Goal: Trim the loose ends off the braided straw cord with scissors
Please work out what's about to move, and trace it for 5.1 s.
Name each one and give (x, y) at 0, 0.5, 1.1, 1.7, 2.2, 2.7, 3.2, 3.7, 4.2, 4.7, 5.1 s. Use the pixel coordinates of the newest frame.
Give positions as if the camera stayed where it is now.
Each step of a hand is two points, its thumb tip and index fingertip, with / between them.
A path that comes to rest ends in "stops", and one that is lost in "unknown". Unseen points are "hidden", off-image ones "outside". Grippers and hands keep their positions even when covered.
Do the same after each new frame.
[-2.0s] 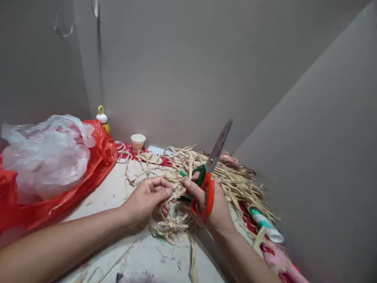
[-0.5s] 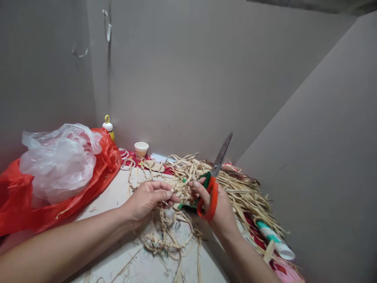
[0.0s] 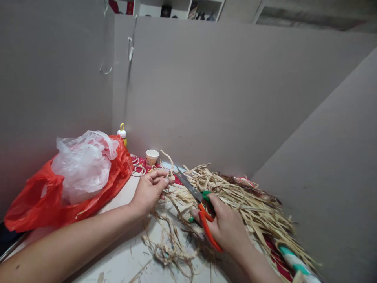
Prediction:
scissors with orange and green handles: (200, 200) (198, 198) (198, 200) (200, 199) (198, 200) (197, 198) (197, 199) (209, 197) (242, 191) (240, 194) (216, 195)
braided straw cord: (166, 220) (166, 220) (166, 222) (167, 220) (166, 218) (165, 218) (166, 219) (168, 219) (183, 228) (190, 230) (171, 226)
left hand: (172, 179)/(169, 177) (174, 183)/(175, 180) (174, 182)/(173, 180) (172, 180)/(172, 178) (173, 180)/(172, 176) (173, 182)/(172, 178) (174, 182)/(172, 179) (175, 182)/(174, 178) (197, 212)/(201, 209) (203, 219)/(201, 228) (183, 189)/(183, 187)
right hand: (196, 210)/(204, 206) (199, 208)/(207, 203) (197, 208)/(210, 211) (197, 207)/(208, 209) (198, 210)/(205, 206) (196, 207)/(209, 208) (196, 208)/(212, 211) (199, 202)/(208, 209) (213, 200)/(217, 196) (210, 200)/(217, 197) (202, 200)/(208, 205)

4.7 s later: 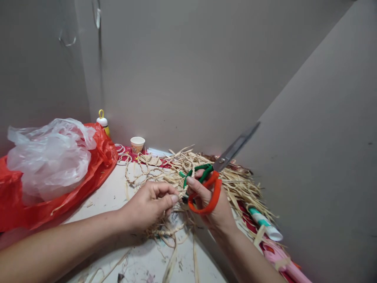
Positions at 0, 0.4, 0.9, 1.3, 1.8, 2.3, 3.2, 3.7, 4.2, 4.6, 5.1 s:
scissors with orange and green handles: (216, 169) (196, 174) (183, 178) (184, 178) (188, 177) (198, 177) (204, 171) (180, 179) (182, 178) (181, 177) (179, 180)
braided straw cord: (171, 209) (153, 208) (149, 203) (150, 203) (148, 202) (155, 207) (150, 198) (143, 196) stops
left hand: (182, 197)/(181, 205) (163, 171)/(165, 170) (156, 163)/(158, 160) (156, 162)/(157, 159) (151, 163)/(152, 161) (159, 180)/(166, 180) (157, 170)/(156, 169) (150, 158)/(152, 155) (151, 159)/(153, 156) (150, 161)/(152, 157) (151, 162)/(152, 156)
right hand: (189, 178)/(196, 176) (183, 180)/(190, 184) (181, 187)/(190, 180) (182, 185)/(194, 183) (182, 184)/(193, 188) (177, 187)/(184, 184) (188, 179)/(194, 178) (179, 187)/(189, 187) (180, 185)/(192, 183) (180, 185)/(193, 185) (179, 187)/(191, 191)

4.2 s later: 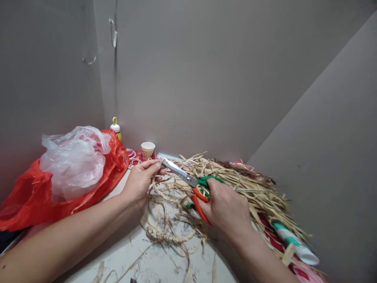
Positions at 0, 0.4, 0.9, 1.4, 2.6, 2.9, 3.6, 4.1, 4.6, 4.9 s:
scissors with orange and green handles: (194, 184) (194, 184) (191, 186) (192, 186) (268, 168) (258, 144) (249, 136) (297, 160) (237, 169) (214, 176)
braided straw cord: (154, 202) (154, 201) (155, 201) (157, 201) (196, 214) (186, 204) (180, 203) (196, 215) (184, 224) (175, 226)
left hand: (163, 164)/(164, 162) (162, 166)/(164, 162) (163, 167)/(163, 161) (162, 167)/(163, 161) (198, 224)/(190, 224) (191, 211)/(185, 215) (184, 196)/(183, 205) (199, 230)/(189, 234) (183, 179)/(188, 175) (185, 185)/(182, 182)
right hand: (193, 192)/(206, 190) (193, 191)/(207, 192) (191, 194)/(204, 198) (192, 195)/(206, 198) (227, 174)/(237, 170) (220, 158)/(233, 156) (216, 149)/(226, 145) (246, 166)/(254, 163) (199, 188)/(205, 181) (183, 197)/(188, 189)

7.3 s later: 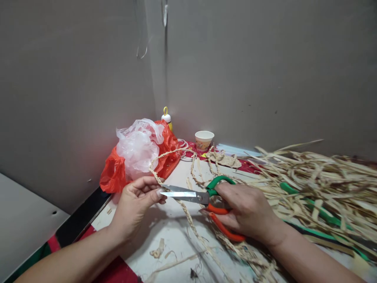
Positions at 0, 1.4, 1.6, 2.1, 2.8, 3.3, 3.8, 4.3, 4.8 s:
scissors with orange and green handles: (205, 199) (204, 198) (207, 193) (255, 162) (260, 162) (257, 161) (256, 160) (256, 160) (297, 142)
braided straw cord: (188, 215) (187, 212) (192, 211) (235, 203) (236, 199) (234, 201) (236, 202) (235, 202) (242, 206)
left hand: (166, 192)/(162, 183) (165, 192)/(160, 185) (169, 186)/(163, 178) (221, 142)/(211, 135) (229, 151)/(224, 152) (230, 155)/(233, 148) (235, 155)/(232, 147) (234, 155)/(231, 147) (244, 162)/(240, 153)
right hand: (208, 206)/(219, 203) (207, 207)/(221, 203) (209, 203)/(225, 201) (253, 173)/(269, 173) (255, 172)/(265, 169) (254, 173)/(267, 169) (254, 171)/(267, 167) (254, 171)/(266, 167) (267, 152)/(276, 160)

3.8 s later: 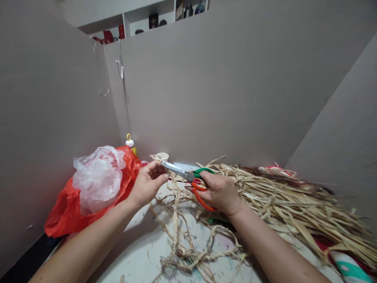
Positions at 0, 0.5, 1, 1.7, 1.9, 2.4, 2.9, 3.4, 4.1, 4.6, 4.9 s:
scissors with orange and green handles: (191, 177) (192, 177) (203, 164) (189, 164) (195, 161) (242, 142) (228, 149) (199, 168) (194, 173) stops
braided straw cord: (176, 214) (175, 214) (178, 216) (189, 223) (190, 221) (187, 216) (189, 214) (173, 204) stops
left hand: (172, 176)/(170, 170) (172, 176)/(170, 170) (176, 181)/(175, 174) (189, 203)/(192, 206) (192, 204)/(192, 207) (195, 208)/(195, 203) (197, 207)/(198, 194) (173, 174)/(170, 160) (171, 172)/(167, 160) stops
right hand: (191, 185)/(198, 181) (191, 186)/(198, 182) (190, 171)/(198, 176) (178, 186)/(184, 178) (183, 179)/(189, 173) (214, 157)/(226, 155) (207, 162)/(216, 161) (193, 178)/(203, 177) (194, 183)/(200, 177) (194, 184)/(203, 181) (195, 184)/(204, 183)

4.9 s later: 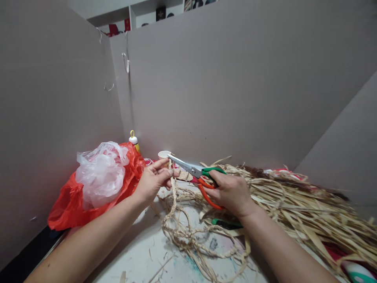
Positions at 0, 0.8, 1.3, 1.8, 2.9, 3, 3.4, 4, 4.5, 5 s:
scissors with orange and green handles: (198, 174) (213, 159) (223, 156) (217, 159) (240, 153) (243, 151) (228, 155) (211, 161) (208, 165) (213, 162)
braided straw cord: (174, 204) (184, 211) (181, 205) (182, 210) (185, 207) (190, 208) (180, 207) (182, 210) (175, 207) (175, 204)
left hand: (175, 170)/(170, 157) (197, 198)/(192, 177) (189, 189)/(188, 186) (197, 195)/(195, 194) (197, 195)/(201, 196) (199, 198)/(204, 203) (191, 186)/(186, 187) (195, 195)/(192, 195) (190, 184)/(187, 189) (184, 179)/(181, 179)
right hand: (200, 183)/(210, 183) (195, 173)/(201, 169) (201, 170)/(205, 167) (195, 175)/(201, 170) (213, 161)/(221, 161) (215, 160)/(223, 160) (205, 163)/(210, 164) (192, 173)/(201, 171) (188, 177)/(196, 175) (192, 173)/(199, 172)

